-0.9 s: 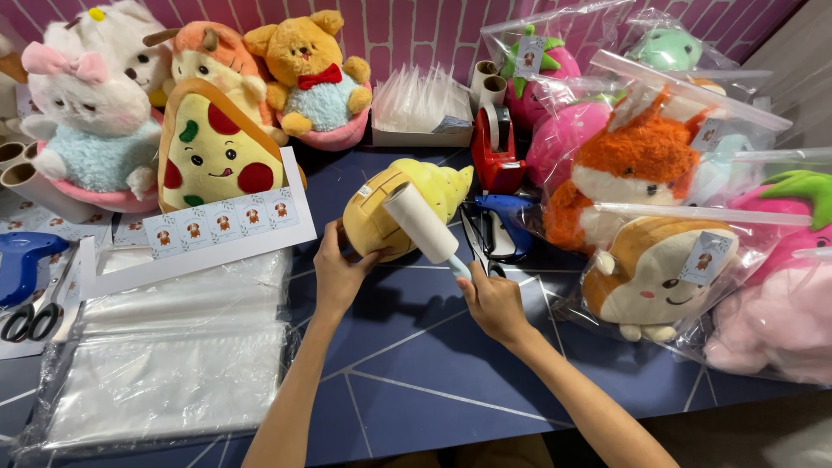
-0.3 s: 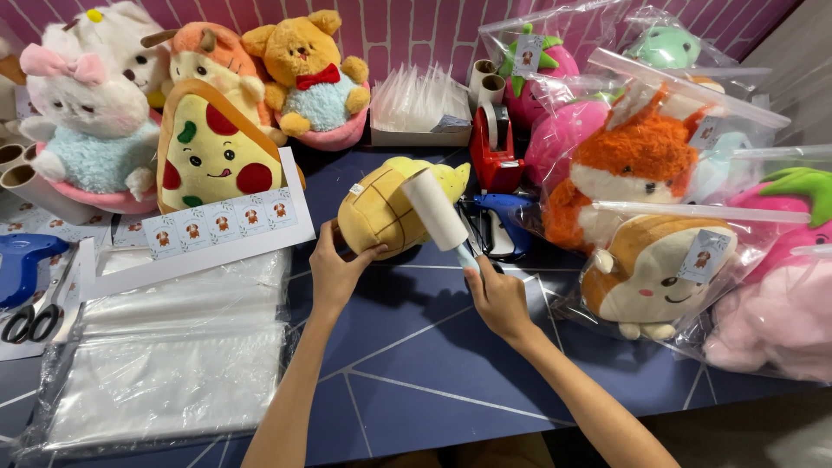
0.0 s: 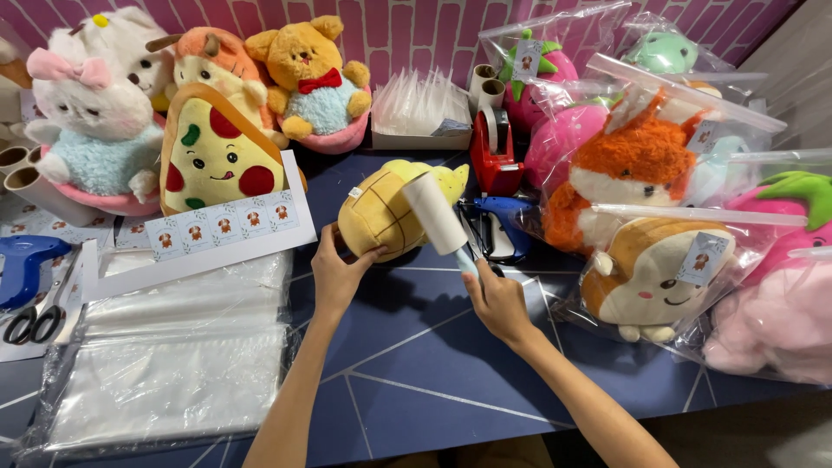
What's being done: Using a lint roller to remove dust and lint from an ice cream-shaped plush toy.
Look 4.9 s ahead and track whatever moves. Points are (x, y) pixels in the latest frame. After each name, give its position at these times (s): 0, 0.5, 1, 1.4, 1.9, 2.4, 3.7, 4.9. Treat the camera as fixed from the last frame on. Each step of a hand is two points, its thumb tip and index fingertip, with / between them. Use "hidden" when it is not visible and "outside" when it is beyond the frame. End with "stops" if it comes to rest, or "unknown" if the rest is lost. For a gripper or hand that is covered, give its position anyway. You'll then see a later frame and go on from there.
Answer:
white lint roller with light blue handle: (441, 222) (455, 212) (455, 211) (427, 234) (417, 246) (415, 251) (451, 215) (439, 229)
left hand: (384, 250)/(344, 224) (382, 250)/(340, 221) (384, 256)/(344, 218) (383, 256)/(345, 218) (387, 255)/(347, 218) (377, 254)/(351, 209) (391, 255)/(346, 201) (390, 259)/(358, 213)
right hand: (464, 276)/(471, 271) (474, 267)/(473, 275) (474, 267)/(478, 267) (462, 279)/(471, 269) (456, 287)/(464, 276) (456, 289)/(464, 274) (470, 268)/(473, 279) (469, 273)/(468, 252)

